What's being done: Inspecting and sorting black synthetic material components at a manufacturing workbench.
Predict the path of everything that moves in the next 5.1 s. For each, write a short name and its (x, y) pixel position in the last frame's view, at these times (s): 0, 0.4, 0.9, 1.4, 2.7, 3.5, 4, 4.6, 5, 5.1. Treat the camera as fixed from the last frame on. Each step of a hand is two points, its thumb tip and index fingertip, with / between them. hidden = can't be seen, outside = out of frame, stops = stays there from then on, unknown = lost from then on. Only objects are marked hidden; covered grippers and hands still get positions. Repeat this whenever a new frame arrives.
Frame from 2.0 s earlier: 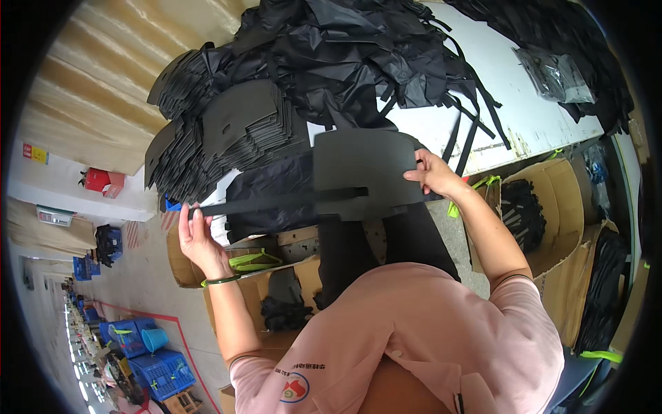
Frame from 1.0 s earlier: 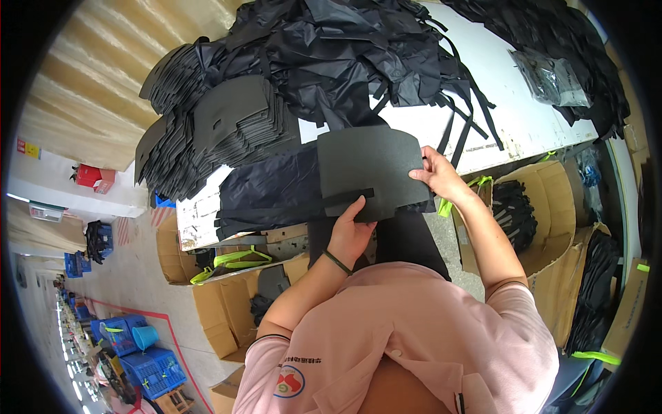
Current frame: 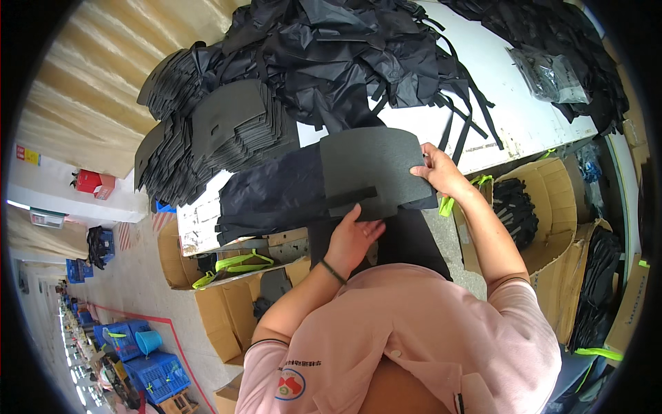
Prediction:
dark grey foam panel: (374, 172) (374, 167) (392, 169) (392, 169) (392, 169) hidden hidden hidden hidden hidden
black fabric piece with strap: hidden (340, 102) (276, 164) (289, 206) (322, 199) (319, 181) (307, 186) (298, 190) (303, 185) (308, 196)
dark grey foam panel: (228, 114) (228, 114) (228, 114) (228, 114) (228, 114) (228, 114) (228, 114) (228, 114) (233, 99) (256, 113)
left hand: (360, 210)/(368, 205) (377, 231)/(376, 189) (306, 181)/(320, 168) (273, 195)/(277, 171) (275, 251)/(276, 246) (251, 230)/(249, 219) (225, 220)/(220, 208) (230, 151)/(213, 130) (215, 155)/(212, 136) (240, 171)/(231, 148)
right hand: (411, 171)/(414, 158) (380, 127)/(392, 112) (311, 238)/(314, 229) (352, 214)/(340, 197) (387, 85)/(382, 77) (423, 196)/(411, 186) (393, 227)/(371, 193) (291, 184)/(299, 187) (283, 173)/(296, 176) (270, 173)/(279, 173)

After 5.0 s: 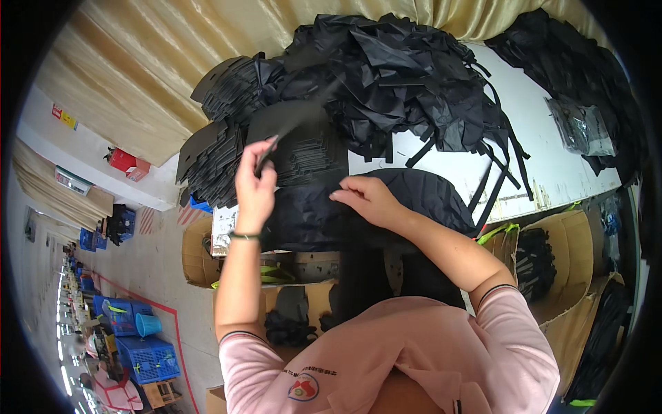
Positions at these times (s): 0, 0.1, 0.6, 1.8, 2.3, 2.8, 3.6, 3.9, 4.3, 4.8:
black fabric piece with strap: (352, 212) (356, 226) (371, 248) (343, 235) stops
dark grey foam panel: (298, 119) (321, 138) (337, 166) (415, 211) (416, 210) (434, 205) stops
black fabric piece with strap: hidden hidden hidden hidden hidden hidden (392, 139) (409, 184) (420, 158) (457, 173)
left hand: (271, 169)/(271, 150) (295, 189)/(291, 166) (290, 212)/(311, 179) (390, 231)/(404, 229) (401, 231)/(402, 227) (413, 277)/(421, 253) (382, 184)/(368, 141) (394, 160)/(396, 133) (365, 208)/(371, 199) (352, 206)/(350, 201)
right hand: (335, 198)/(346, 203) (324, 196)/(331, 198) (392, 204)/(367, 186) (451, 212)/(452, 204) (449, 216)/(452, 203) (455, 186)/(461, 178) (401, 147)/(402, 136) (403, 161)/(394, 144) (470, 87)/(471, 74) (484, 71)/(482, 62)

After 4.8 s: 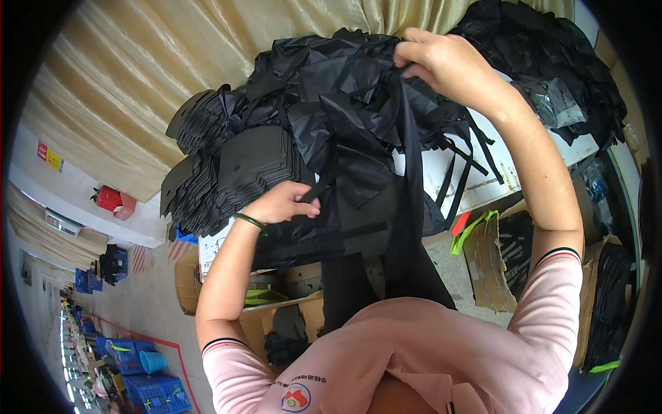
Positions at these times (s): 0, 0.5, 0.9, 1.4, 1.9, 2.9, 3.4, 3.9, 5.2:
black fabric piece with strap: (405, 171) (359, 161) (307, 147) (336, 222) (318, 198) (332, 226) (322, 232) (317, 222) (332, 239)
dark grey foam panel: (251, 154) (251, 154) (251, 154) (251, 154) (251, 154) (251, 154) (251, 154) (251, 154) (301, 180)
left hand: (318, 218)/(316, 214) (388, 219)/(372, 176) (238, 205)/(232, 201) (258, 260)/(256, 250) (217, 243)/(216, 230) (242, 267)/(241, 264) (285, 229)/(292, 223) (250, 191)/(234, 169) (268, 230)/(280, 198)
right hand: (414, 69)/(410, 62) (296, 59)/(300, 55) (368, 74)/(364, 66) (425, 217)/(418, 214) (425, 201)/(412, 196) unknown

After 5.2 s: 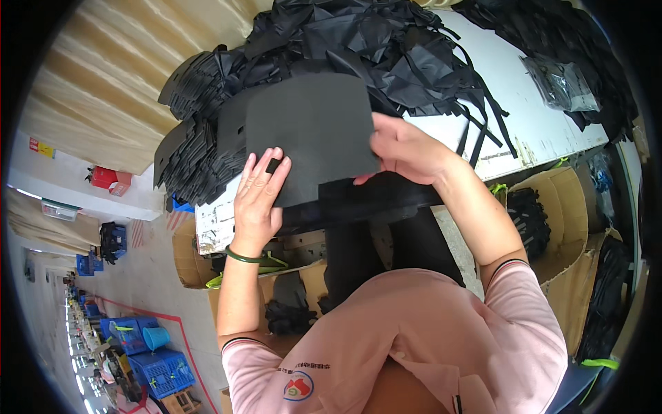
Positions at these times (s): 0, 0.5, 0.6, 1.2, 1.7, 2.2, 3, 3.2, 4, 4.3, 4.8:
black fabric piece with strap: (346, 205) (293, 195) stops
dark grey foam panel: (312, 138) (390, 178) stops
black fabric piece with strap: (363, 102) (363, 102) (363, 102) (363, 102) (363, 102) (365, 104) (321, 91) (324, 94) (289, 31) (343, 37) (346, 108)
left hand: (272, 195)/(287, 159) (207, 225)/(200, 219) (216, 229)/(210, 225) (371, 202)/(383, 197) (380, 207)/(389, 202) (395, 241)/(403, 202) (323, 108)/(320, 106) (345, 118)/(337, 113) (351, 112)/(328, 80) (389, 163)/(389, 154) (230, 197)/(228, 190)
right hand: (365, 161)/(343, 145) (426, 183)/(429, 174) (427, 184)/(430, 175) (428, 181)/(429, 173) (430, 186)/(433, 172) (393, 132)/(399, 114) (367, 103)/(372, 82) (351, 100)/(310, 48) outside unknown

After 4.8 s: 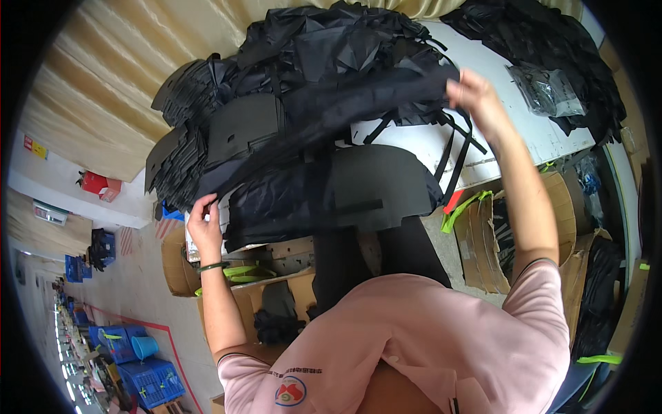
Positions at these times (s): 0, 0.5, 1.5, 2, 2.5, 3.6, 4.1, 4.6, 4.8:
black fabric piece with strap: (331, 116) (336, 195) (323, 194) (317, 194) (351, 189) (281, 203) stops
dark grey foam panel: (242, 122) (242, 122) (242, 122) (241, 120) (314, 145) (379, 187) stops
left hand: (217, 204)/(215, 197) (251, 237)/(252, 230) (309, 228)/(310, 218) (231, 158)/(225, 141) (282, 194)/(278, 166) (214, 228)/(210, 224) (358, 211)/(373, 208) (365, 210)/(367, 206) (364, 211)/(368, 207)
right hand: (447, 87)/(443, 84) (448, 194)/(445, 190) (309, 191)/(308, 195) (311, 191)/(313, 194) (287, 181)/(291, 186) (413, 189)/(417, 178) (414, 180)/(413, 171) (411, 187)/(414, 168) (410, 188)/(414, 171)

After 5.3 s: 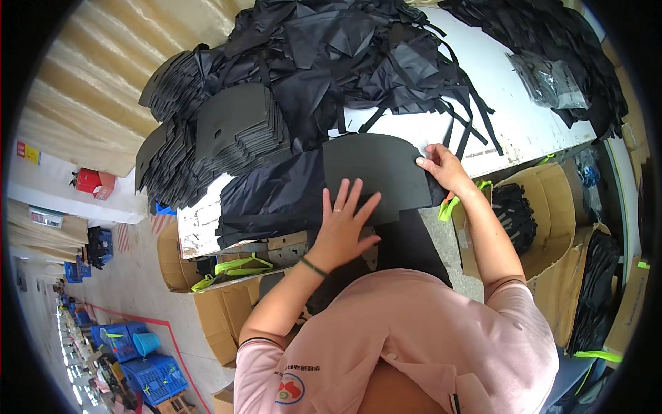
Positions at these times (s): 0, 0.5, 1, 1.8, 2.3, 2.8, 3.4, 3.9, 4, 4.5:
black fabric piece with strap: (274, 197) (274, 197) (276, 211) (247, 320) (298, 340) (296, 322) hidden hidden hidden hidden
dark grey foam panel: (374, 174) (375, 175) (385, 194) (274, 288) (297, 311) (287, 304) hidden hidden hidden hidden
black fabric piece with strap: (302, 109) (302, 109) (302, 109) (302, 109) (302, 109) (302, 109) (302, 109) (304, 109) (291, 109) (305, 156)
left hand: (377, 243)/(380, 205) (373, 231)/(375, 193) (312, 228)/(338, 222) (249, 331)/(250, 321) (296, 336)/(299, 330) (322, 328)/(330, 327) (243, 299)/(242, 296) (296, 154)/(281, 134) (299, 134)/(281, 112) (274, 156)/(274, 146)
right hand: (416, 162)/(426, 153) (407, 161)/(414, 161) (427, 176)/(427, 171) (283, 280)/(275, 257) (298, 304)/(289, 290) (313, 296)/(310, 289) (355, 142)/(355, 139) (317, 99)/(318, 83) (306, 123)/(299, 113) (344, 157)/(341, 121)

